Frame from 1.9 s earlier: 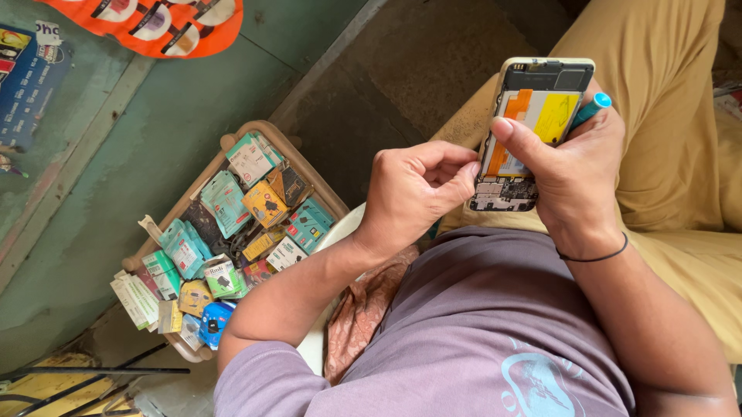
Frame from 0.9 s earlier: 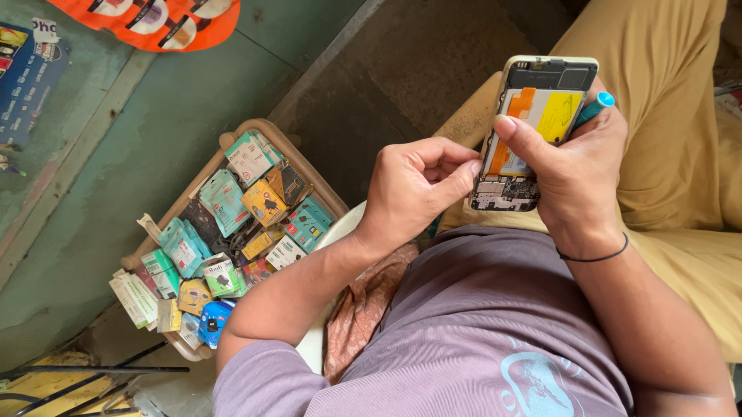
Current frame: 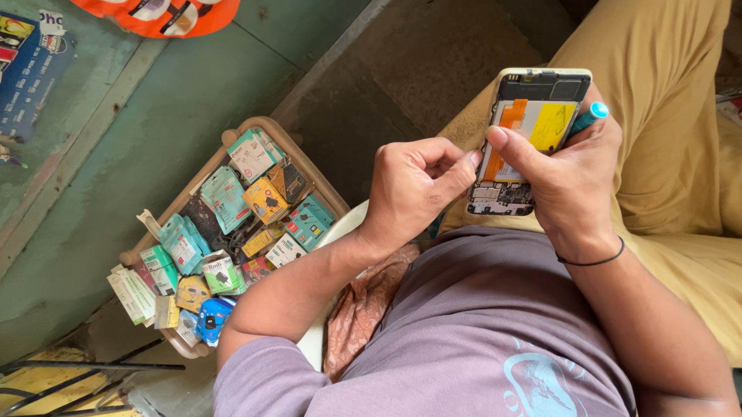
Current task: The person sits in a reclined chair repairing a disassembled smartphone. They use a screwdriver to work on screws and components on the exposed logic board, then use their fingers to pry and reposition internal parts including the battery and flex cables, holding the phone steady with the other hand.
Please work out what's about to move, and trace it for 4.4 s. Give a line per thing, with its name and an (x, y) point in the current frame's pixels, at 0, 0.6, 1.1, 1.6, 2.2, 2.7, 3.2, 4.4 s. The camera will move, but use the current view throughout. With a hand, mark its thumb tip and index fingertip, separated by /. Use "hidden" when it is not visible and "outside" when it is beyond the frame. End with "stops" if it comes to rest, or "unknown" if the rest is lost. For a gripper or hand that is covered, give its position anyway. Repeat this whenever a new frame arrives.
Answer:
opened smartphone with exposed battery: (527, 141) (524, 145) (523, 145) (524, 147) (525, 152) (525, 155) stops
left hand: (477, 158)/(476, 170) (476, 153)/(467, 170) (474, 149)/(460, 174) (476, 143)/(463, 175) (477, 139)/(469, 175) (476, 135)/(470, 148) (470, 134)/(474, 122) (475, 143)/(480, 120)
right hand: (492, 130)/(525, 98) (491, 133)/(520, 103) (502, 129)/(524, 99) (500, 132)/(522, 99) (489, 155)/(519, 109) (485, 158)/(516, 116) (484, 161)/(509, 122) (487, 161)/(502, 125)

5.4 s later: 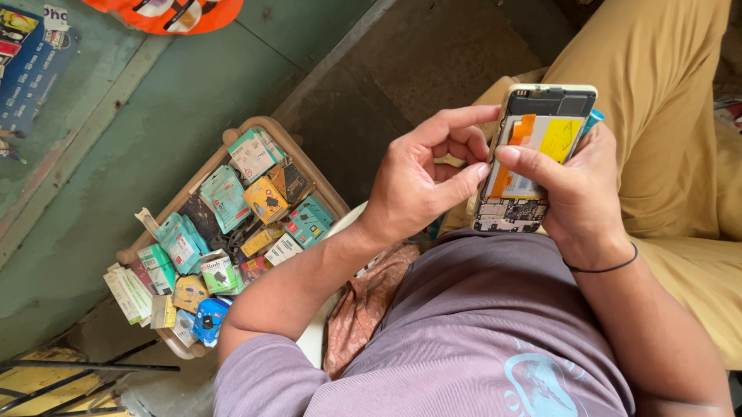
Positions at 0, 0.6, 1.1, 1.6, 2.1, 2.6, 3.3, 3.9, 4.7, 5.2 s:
opened smartphone with exposed battery: (533, 158) (537, 157) (545, 154) (549, 153) (545, 152) (541, 153) (537, 158) stops
teal-handled screwdriver: (592, 120) (599, 122) (608, 118) (613, 115) (607, 118) hidden hidden hidden hidden hidden
left hand: (484, 173)/(493, 112) (481, 192)/(494, 113) (487, 199)/(499, 109) (488, 198)/(498, 105) (488, 190)/(504, 123) (481, 193)/(506, 115) (479, 195)/(505, 117) (481, 194)/(507, 118) (479, 201)/(506, 121) (489, 193)/(496, 123)
right hand: (505, 152)/(517, 119) (509, 150)/(526, 117) (516, 145)/(534, 114) (519, 142)/(539, 109) (518, 139)/(537, 109) (511, 146)/(526, 113) (513, 153)/(520, 116) (515, 154)/(527, 120) (513, 179)/(522, 128) (504, 178)/(521, 125)

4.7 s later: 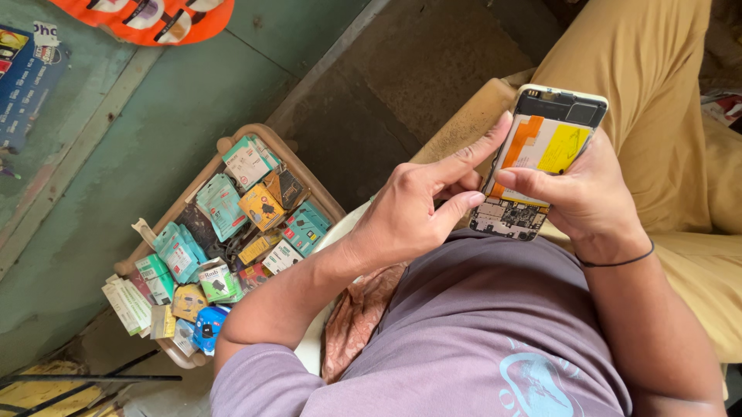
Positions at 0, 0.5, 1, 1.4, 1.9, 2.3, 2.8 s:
left hand: (476, 200)/(499, 119) (486, 192)/(491, 122) (483, 200)/(489, 120) (484, 199)/(491, 121) (471, 172)/(487, 129) (483, 182)/(491, 174) (486, 183)/(491, 176)

